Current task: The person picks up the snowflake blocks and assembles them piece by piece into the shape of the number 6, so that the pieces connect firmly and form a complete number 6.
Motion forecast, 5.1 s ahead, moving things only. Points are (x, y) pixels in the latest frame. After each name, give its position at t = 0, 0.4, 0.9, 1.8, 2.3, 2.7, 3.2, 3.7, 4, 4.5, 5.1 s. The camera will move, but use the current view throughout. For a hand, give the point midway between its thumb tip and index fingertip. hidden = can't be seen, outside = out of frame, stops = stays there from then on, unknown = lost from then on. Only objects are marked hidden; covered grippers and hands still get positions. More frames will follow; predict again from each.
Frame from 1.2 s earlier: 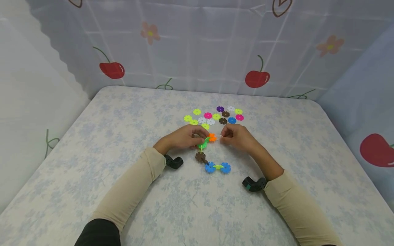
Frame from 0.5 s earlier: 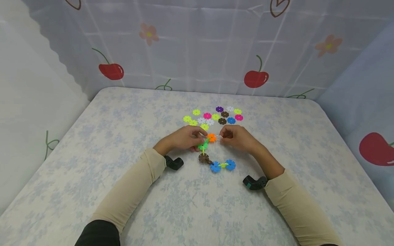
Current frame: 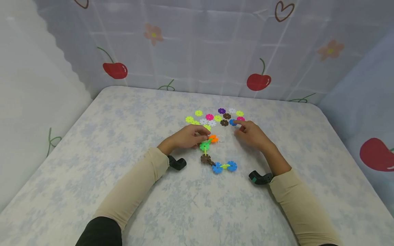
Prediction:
multicolored snowflake block chain: (205, 146) (205, 146) (205, 146) (202, 148) (202, 148) (202, 149) (202, 151) (202, 153) stops
white snowflake block: (220, 139) (220, 139) (220, 138) (217, 139) (217, 139) (217, 140) (216, 140) (214, 140) stops
blue snowflake block: (233, 122) (236, 131) (232, 138) (225, 140) (224, 141) (223, 141) (222, 139) (221, 140) (220, 138) (219, 139) (217, 139)
pink snowflake block: (241, 119) (241, 119) (241, 119) (241, 119) (241, 119) (241, 119) (241, 119) (240, 119) (246, 129) (234, 138) (224, 140)
right hand: (235, 127) (238, 132) (235, 136) (229, 139) (226, 139) (225, 140) (225, 134) (244, 125) (247, 129) (239, 137) (229, 141)

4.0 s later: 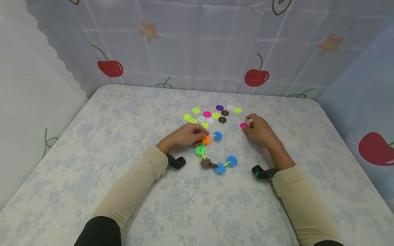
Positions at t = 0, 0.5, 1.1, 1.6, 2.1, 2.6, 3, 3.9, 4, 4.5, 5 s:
pink snowflake block: (244, 126) (232, 135) (222, 137) stops
brown snowflake block: (222, 120) (222, 120) (222, 120) (222, 120) (222, 120) (222, 120) (222, 120) (222, 120) (222, 120) (229, 128) (230, 132)
right hand: (246, 126) (237, 134) (227, 138) (225, 139) (224, 138) (223, 139) (222, 140) (232, 125) (231, 125) (233, 128) (233, 131)

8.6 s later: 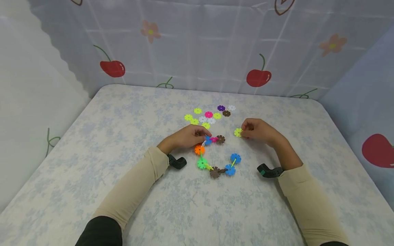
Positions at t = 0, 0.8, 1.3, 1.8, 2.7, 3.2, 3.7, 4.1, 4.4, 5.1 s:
multicolored snowflake block chain: (203, 164) (203, 166) (203, 167) (204, 169) (211, 179) stops
white snowflake block: (204, 144) (203, 146) (202, 148) (202, 148) (199, 160) stops
blue snowflake block: (208, 140) (206, 142) (206, 143) (205, 144) (199, 154) stops
pink snowflake block: (214, 139) (212, 139) (212, 140) (211, 141) (204, 147) stops
brown snowflake block: (220, 139) (218, 138) (217, 139) (216, 140) (208, 145) stops
neon yellow snowflake block: (238, 133) (226, 140) (225, 141) (223, 140) (215, 143) stops
brown snowflake block: (227, 113) (227, 113) (227, 113) (227, 113) (227, 113) (226, 115) (235, 131) (228, 142) (224, 144) (221, 144)
right hand: (243, 133) (232, 142) (232, 143) (229, 144) (227, 131) (231, 119) (238, 130) (232, 138) (228, 141) (225, 142)

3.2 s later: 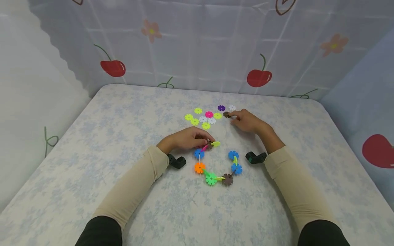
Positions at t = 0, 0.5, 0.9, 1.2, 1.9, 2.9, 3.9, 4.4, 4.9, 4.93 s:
brown snowflake block: (227, 115) (236, 130) (229, 141) (225, 143) (222, 143) stops
white snowflake block: (232, 108) (232, 108) (232, 108) (232, 108) (232, 108) (232, 108) (235, 116) (234, 139) (227, 146) (227, 146)
right hand: (231, 119) (239, 130) (233, 138) (229, 141) (225, 142) (227, 135) (238, 117) (237, 138) (233, 148) (233, 148)

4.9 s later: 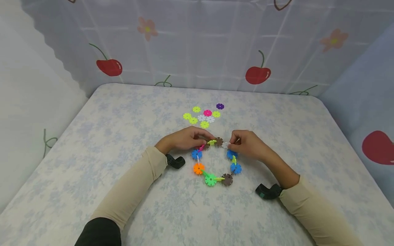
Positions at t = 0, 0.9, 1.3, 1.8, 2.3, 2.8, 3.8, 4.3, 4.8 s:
multicolored snowflake block chain: (211, 180) (214, 183) (215, 184) (215, 184) (219, 181) (224, 179) (227, 178) (228, 176) (230, 177)
white snowflake block: (198, 161) (200, 165) (200, 165) (200, 165) (201, 166) (204, 167) (205, 168) (207, 169) (208, 175)
blue snowflake block: (197, 155) (197, 158) (197, 158) (197, 159) (198, 160) (200, 161) (200, 163) (202, 165) (201, 171)
pink snowflake block: (201, 148) (201, 150) (202, 151) (202, 151) (202, 151) (203, 152) (202, 154) (202, 156) (200, 163)
brown snowflake block: (206, 145) (206, 147) (206, 147) (206, 147) (206, 147) (207, 148) (205, 149) (203, 150) (198, 156)
neon yellow snowflake block: (212, 142) (211, 144) (212, 144) (211, 144) (211, 144) (211, 144) (209, 145) (207, 146) (202, 150)
brown snowflake block: (219, 141) (217, 143) (217, 143) (217, 143) (217, 143) (216, 142) (215, 143) (212, 142) (206, 145)
white snowflake block: (226, 145) (224, 144) (223, 144) (225, 145) (224, 144) (223, 143) (222, 142) (219, 141) (213, 144)
right hand: (231, 147) (229, 148) (228, 148) (235, 153) (234, 148) (235, 145) (230, 141) (231, 137) (232, 127)

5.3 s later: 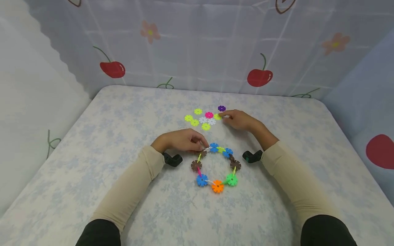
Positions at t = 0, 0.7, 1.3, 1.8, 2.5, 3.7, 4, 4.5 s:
neon yellow snowflake block: (218, 117) (228, 130) (220, 144) (218, 145) (215, 145) stops
purple snowflake block: (222, 108) (222, 108) (222, 108) (222, 108) (222, 108) (222, 108) (221, 108) (226, 117)
right hand: (223, 118) (231, 128) (225, 144) (222, 145) (220, 145) (227, 117) (225, 109) (229, 117)

